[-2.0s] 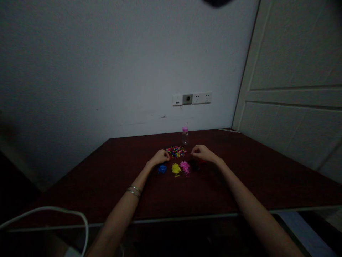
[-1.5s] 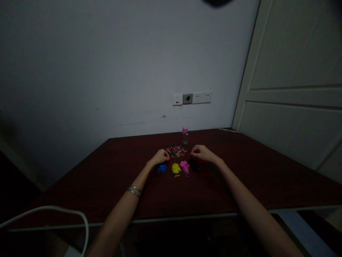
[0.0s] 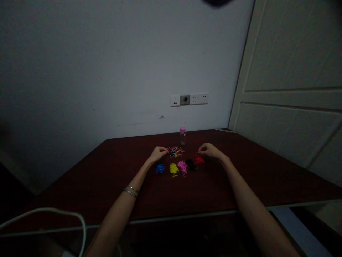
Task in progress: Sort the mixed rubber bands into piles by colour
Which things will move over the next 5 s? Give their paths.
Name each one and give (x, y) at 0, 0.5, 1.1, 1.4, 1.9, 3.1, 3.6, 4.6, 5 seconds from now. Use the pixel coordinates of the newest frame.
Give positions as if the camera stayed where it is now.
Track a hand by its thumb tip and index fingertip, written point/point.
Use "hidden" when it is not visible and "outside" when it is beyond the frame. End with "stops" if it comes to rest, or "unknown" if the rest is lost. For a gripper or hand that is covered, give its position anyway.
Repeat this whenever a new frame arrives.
red rubber band: hidden hidden hidden hidden (166, 155) (180, 153) (194, 154) hidden hidden
left hand: (168, 152)/(169, 153) (166, 152)/(167, 152) (160, 153)/(160, 153) (165, 155)/(164, 153) (165, 155)/(165, 155) (178, 154)/(180, 154) (166, 151)/(166, 152) (159, 150)/(158, 153) (162, 152)/(163, 152)
right hand: (200, 153)/(199, 154) (199, 152)/(198, 151) (197, 152)/(195, 153) (196, 152)/(194, 154) (196, 153)/(194, 154) (182, 154)/(181, 155) (194, 152)/(193, 153) (197, 149)/(197, 151) (199, 150)/(198, 152)

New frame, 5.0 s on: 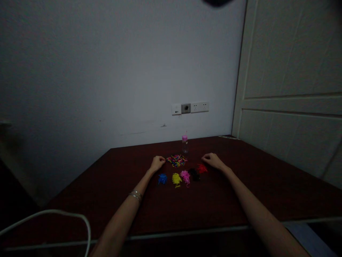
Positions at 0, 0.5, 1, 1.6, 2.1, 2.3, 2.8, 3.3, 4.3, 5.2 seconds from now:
blue rubber band: hidden hidden (167, 160) (167, 157) (173, 161) (175, 162) (171, 171) (163, 176) hidden hidden
left hand: (164, 161)/(166, 161) (166, 161)/(166, 159) (166, 160)/(166, 160) (167, 155)/(167, 156) (172, 160)/(172, 162) (173, 162)/(174, 163) (165, 153)/(167, 154) (163, 153)/(164, 154) (168, 164)/(169, 164) (173, 165)/(172, 166)
right hand: (203, 159)/(202, 161) (202, 158)/(201, 161) (202, 158)/(201, 161) (198, 157)/(196, 157) (181, 163)/(178, 159) (178, 165)/(175, 162) (172, 169)/(172, 169) (165, 177)/(164, 176) (194, 159)/(194, 161) (192, 161)/(192, 162)

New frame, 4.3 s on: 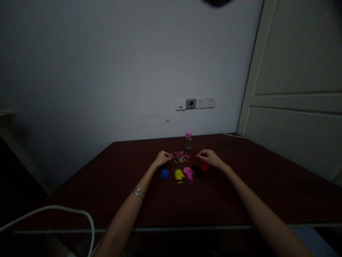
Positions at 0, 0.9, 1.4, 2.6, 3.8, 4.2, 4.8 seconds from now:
yellow rubber band: hidden hidden (173, 158) hidden (181, 155) (183, 160) (181, 170)
right hand: (197, 156)/(197, 157) (196, 157)/(196, 158) (196, 157)/(195, 158) (196, 159)/(195, 160) (182, 156)/(180, 156) (184, 161)/(183, 162) (183, 169)/(183, 169)

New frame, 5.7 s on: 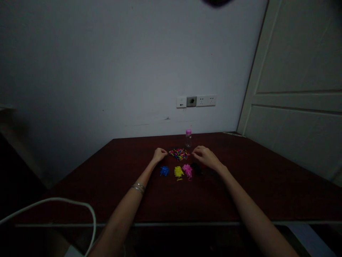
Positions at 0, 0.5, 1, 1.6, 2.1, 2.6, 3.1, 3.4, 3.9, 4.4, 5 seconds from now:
yellow rubber band: hidden hidden (170, 151) (172, 147) (182, 154) (183, 155) (178, 168) hidden hidden hidden hidden
left hand: (167, 154)/(167, 154) (169, 152)/(169, 152) (170, 152)/(169, 152) (171, 147)/(171, 148) (183, 154)/(183, 155) (182, 154)/(182, 154) (170, 151)/(170, 152) (170, 152)/(169, 153) stops
right hand: (194, 154)/(193, 156) (193, 156)/(192, 158) (192, 156)/(192, 159) (192, 156)/(191, 158) (186, 155)/(184, 153) (186, 156)/(184, 157) (180, 169)/(179, 170) (181, 166)/(181, 166) (189, 155)/(187, 156) stops

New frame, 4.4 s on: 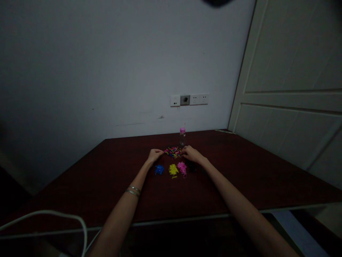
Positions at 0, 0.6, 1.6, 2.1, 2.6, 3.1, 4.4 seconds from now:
blue rubber band: hidden (181, 152) (179, 149) (177, 151) (172, 152) (172, 152) (159, 166)
left hand: (164, 153)/(164, 153) (164, 153)/(165, 153) (176, 152)/(176, 150) (176, 153)/(177, 152) (171, 151)/(172, 152) (171, 152)/(171, 153) (159, 165)/(160, 165)
right hand: (183, 155)/(180, 155) (182, 155)/(181, 156) (181, 152)/(181, 153) (180, 155)/(179, 155) (181, 152)/(180, 152) (188, 148)/(187, 147) (189, 152)/(188, 151)

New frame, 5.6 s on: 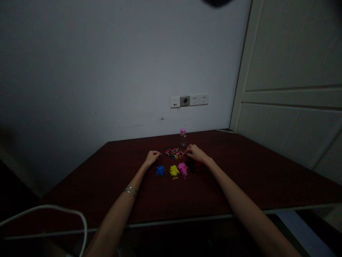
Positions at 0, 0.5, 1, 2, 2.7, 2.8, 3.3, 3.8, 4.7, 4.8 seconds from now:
red rubber band: hidden (183, 154) (182, 153) (202, 157) hidden hidden hidden hidden hidden hidden
left hand: (160, 154)/(162, 155) (160, 155)/(162, 156) (160, 155)/(162, 156) (160, 155)/(162, 156) (161, 156)/(162, 157) (162, 156)/(163, 156) (172, 158)/(171, 159) (172, 160)/(172, 160) (167, 156)/(169, 157) (168, 156)/(169, 156)
right hand: (187, 154)/(185, 154) (183, 157)/(183, 157) (183, 155)/(184, 157) (203, 157)/(202, 157) (196, 153)/(194, 153) (196, 153)/(194, 153) (194, 154)/(191, 154) (193, 154)/(190, 155) (191, 154)/(189, 154) (189, 154)/(186, 153)

